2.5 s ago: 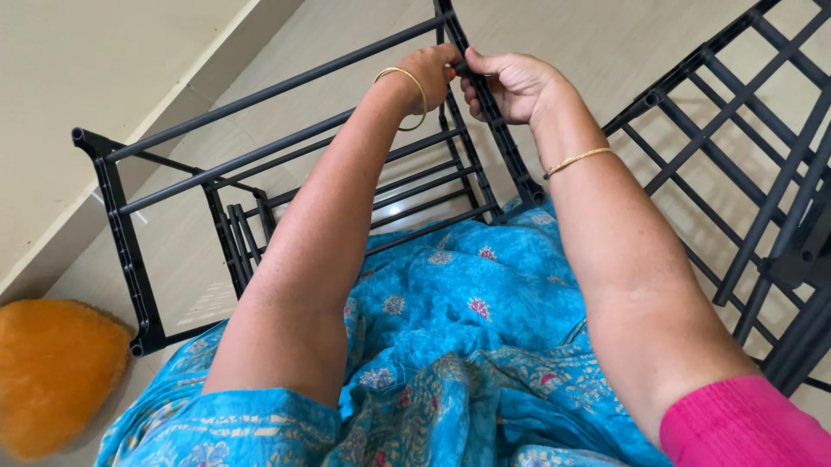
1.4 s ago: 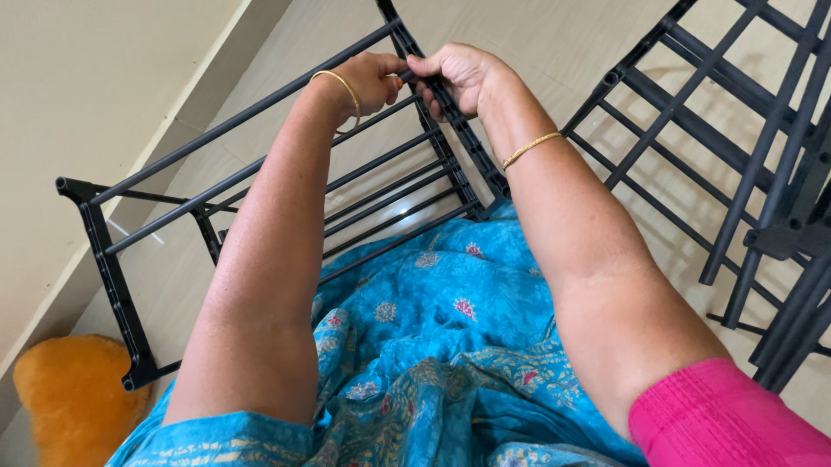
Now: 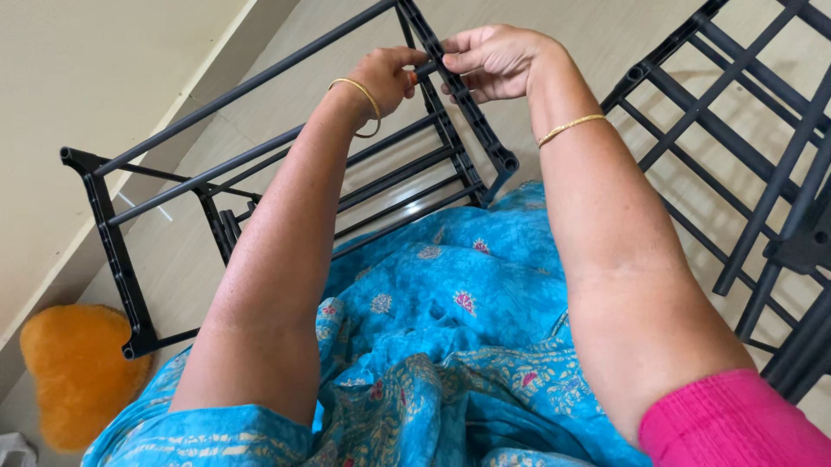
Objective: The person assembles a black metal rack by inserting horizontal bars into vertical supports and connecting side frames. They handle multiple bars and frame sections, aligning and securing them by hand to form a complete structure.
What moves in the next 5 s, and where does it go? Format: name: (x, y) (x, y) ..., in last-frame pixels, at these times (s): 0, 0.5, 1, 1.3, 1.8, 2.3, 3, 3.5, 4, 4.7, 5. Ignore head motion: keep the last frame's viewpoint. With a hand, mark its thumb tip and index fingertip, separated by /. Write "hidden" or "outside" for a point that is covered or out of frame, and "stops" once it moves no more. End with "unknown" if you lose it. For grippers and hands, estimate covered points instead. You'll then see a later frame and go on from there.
black metal rack frame: (286, 188) (282, 189) (283, 187) (280, 185) (277, 179) (277, 179) (277, 179) (277, 179) (296, 167) (312, 170) (319, 162)
black metal bar: (780, 169) (780, 169) (780, 169) (780, 169) (780, 169) (780, 169) (762, 120) hidden outside (191, 264) (49, 393)
black metal bar: (796, 214) (796, 214) (796, 214) (796, 214) (796, 214) (796, 214) (786, 66) (291, 187) (351, 272) (350, 175) (356, 183)
left hand: (412, 77)/(428, 63) (413, 77)/(409, 65) (407, 70)/(400, 66) (403, 72)/(401, 63) (292, 194)/(283, 160) (323, 282)/(326, 249) (316, 294)/(317, 261) (288, 279)/(279, 245) (141, 278)/(124, 262) (154, 287)/(120, 263) (147, 272)/(143, 256)
right hand: (442, 61)/(434, 57) (445, 85)/(432, 69) (438, 81)/(432, 71) (423, 72)/(428, 70) (448, 35)/(465, 43) (567, 114)/(586, 117) (655, 123)/(673, 94) (495, 137)/(477, 130) (502, 227)/(484, 215) (444, 195)/(432, 195) (423, 214)/(417, 197)

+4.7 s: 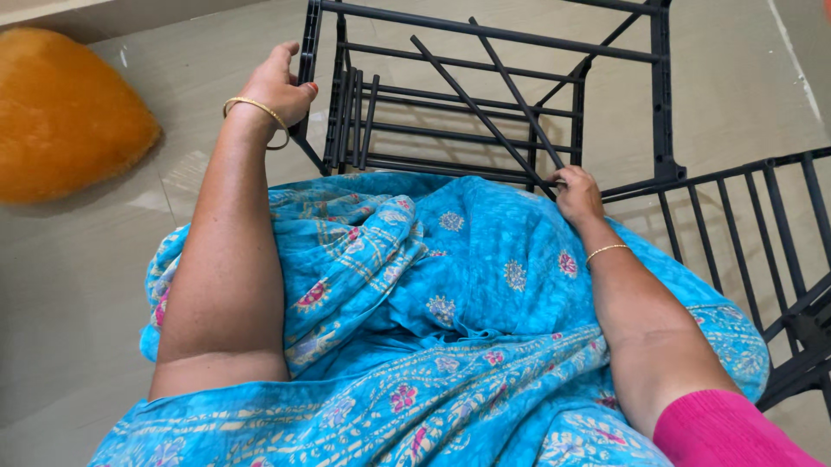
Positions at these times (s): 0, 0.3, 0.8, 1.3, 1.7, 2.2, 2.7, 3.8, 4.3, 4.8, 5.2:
black metal rack frame: (480, 91) (483, 88) (486, 91) (484, 89) (471, 101) (464, 99) (474, 99) (466, 83) (463, 85) (460, 81) (458, 82)
black metal bar: (517, 96) (496, 117) (489, 131) (513, 113) (578, 81) (627, 94) (703, 108) (643, 97) (661, 104) (665, 98) (635, 102)
left hand: (312, 90)/(289, 45) (306, 72)/(302, 54) (296, 38)/(314, 62) (305, 33)/(312, 64) (309, 36)/(307, 60) (321, 46)/(300, 47) (594, 125)/(599, 101) (634, 103)/(635, 95) (648, 99)/(640, 95) (661, 98)/(648, 93) (645, 109)/(646, 98)
right hand: (559, 185)/(552, 179) (563, 188)/(567, 172) (556, 188)/(553, 169) (560, 164)/(565, 149) (576, 99)/(582, 100) (623, 99)/(624, 86) (695, 111)/(670, 110) (679, 100)/(670, 89) (679, 99)/(669, 88) (686, 101)/(675, 88) (678, 103)/(665, 90)

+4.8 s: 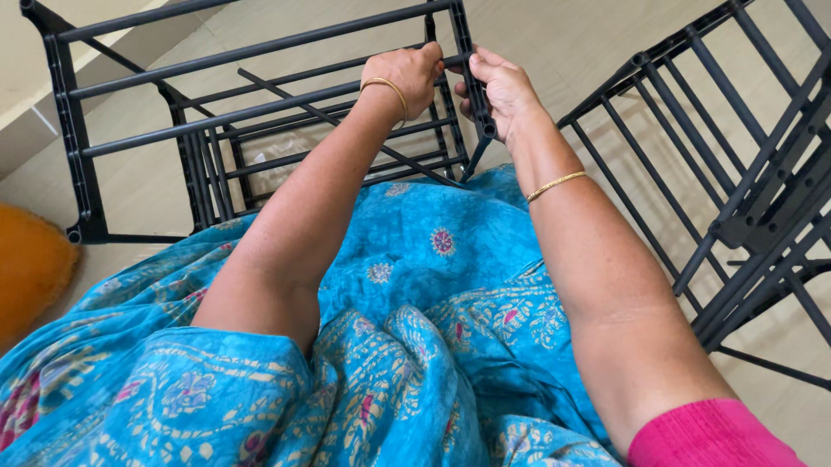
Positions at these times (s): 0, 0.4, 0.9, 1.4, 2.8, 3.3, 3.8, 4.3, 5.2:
black metal rack frame: (279, 114) (279, 116) (314, 99) (295, 108) (266, 112) (269, 114) (337, 112) (284, 83) (298, 105)
black metal bar: (273, 106) (270, 114) (297, 100) (251, 67) stops
left hand: (439, 65)/(431, 64) (432, 81)/(433, 68) (331, 115)/(327, 78) (388, 18)/outside outside outside outside (8, 18)/(39, 30) (66, 42)/(50, 33)
right hand: (474, 56)/(466, 46) (472, 60)/(462, 51) (490, 67)/(479, 62) outside outside outside outside outside outside

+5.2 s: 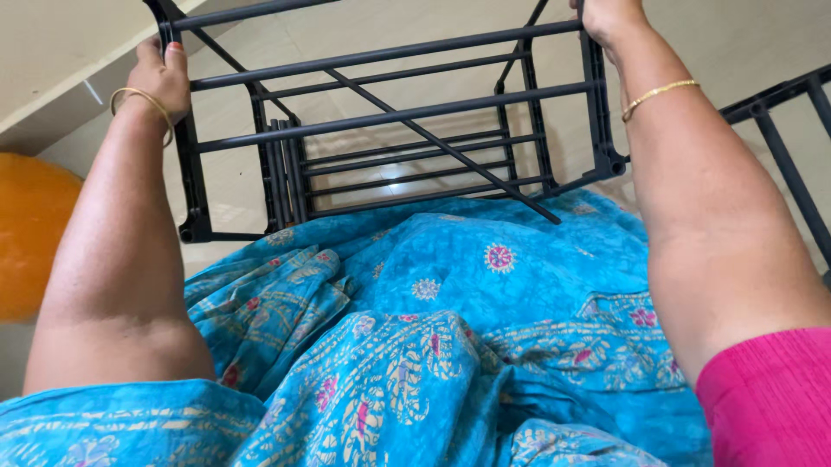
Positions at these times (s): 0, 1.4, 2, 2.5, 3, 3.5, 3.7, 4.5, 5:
black metal rack frame: (396, 117) (398, 97) (398, 97) (408, 97) (416, 101) (420, 96) (411, 103) (414, 87) (395, 84)
black metal bar: (439, 143) (444, 169) (577, 70) (474, 128) (467, 128) (459, 122) (436, 123) (431, 139) (403, 148)
left hand: (174, 42)/(157, 31) (217, 164)/(215, 149) (226, 149)/(233, 144) (234, 124)/(256, 137) (247, 127)/(267, 134) (253, 131)/(267, 136) (242, 143)/(255, 146) (464, 122)/(468, 101) (598, 110)/(588, 98)
right hand: outside (543, 199)/(547, 186) (627, 91)/(605, 87) (506, 139)/(522, 128) (487, 142)/(505, 130) (476, 123)/(500, 119) (462, 115)/(485, 117) (640, 70)/(624, 85) (610, 83)/(601, 91)

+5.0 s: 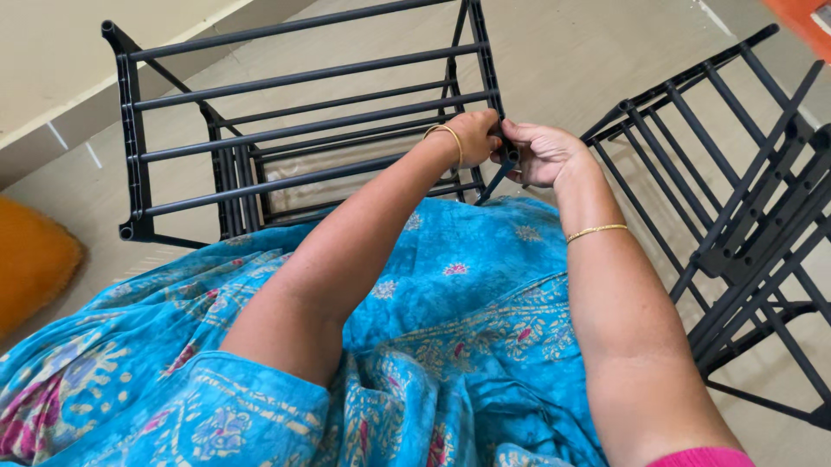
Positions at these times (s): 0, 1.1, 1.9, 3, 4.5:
black metal rack frame: (318, 117) (304, 133) (305, 138) stops
black metal bar: (322, 175) (314, 174) (315, 176) (312, 171) (293, 188)
left hand: (499, 143)/(491, 133) (503, 122)/(495, 133) (466, 141)/(486, 132) (477, 137)/(490, 137) (404, 206)/(397, 203)
right hand: (504, 119)/(498, 127) (506, 126)/(488, 120) (506, 125)/(495, 117) (506, 125)/(498, 112) (489, 156)/(472, 166)

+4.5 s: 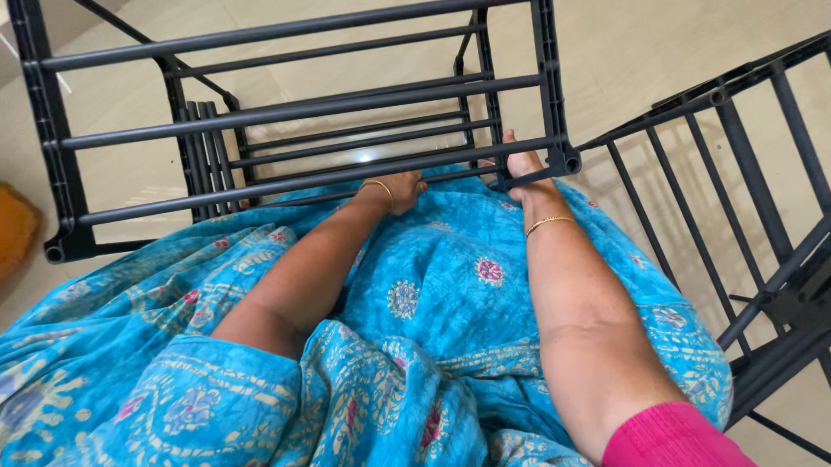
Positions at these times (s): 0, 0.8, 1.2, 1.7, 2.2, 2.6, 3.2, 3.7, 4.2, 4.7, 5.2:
black metal rack frame: (318, 110) (310, 98) (301, 104) (295, 110) (294, 114) (292, 112) (287, 109) (281, 112) (299, 119) (284, 119) (282, 114)
black metal bar: (301, 112) (311, 109) (304, 118) (300, 122) (301, 124) (297, 120) (294, 119) (261, 108) (279, 102) (256, 111) (265, 111)
left hand: (424, 185)/(415, 180) (506, 80)/(505, 75) (529, 64)/(500, 89) (534, 60)/(509, 87) (524, 62)/(508, 80) (544, 25)/(512, 76) (526, 49)/(507, 72) (477, 56)/(466, 59) (474, 83)/(466, 74) (465, 92)/(467, 73) (465, 87)/(465, 71)
right hand: (515, 128)/(495, 138) (537, 52)/(528, 60) (538, 53)/(530, 49) (536, 58)/(533, 54) (533, 59)/(531, 54) (522, 65)/(524, 60) (519, 65)/(520, 65) (533, 52)/(530, 60) (551, 28)/(523, 56) (543, 32)/(509, 51) (546, 33)/(527, 47)

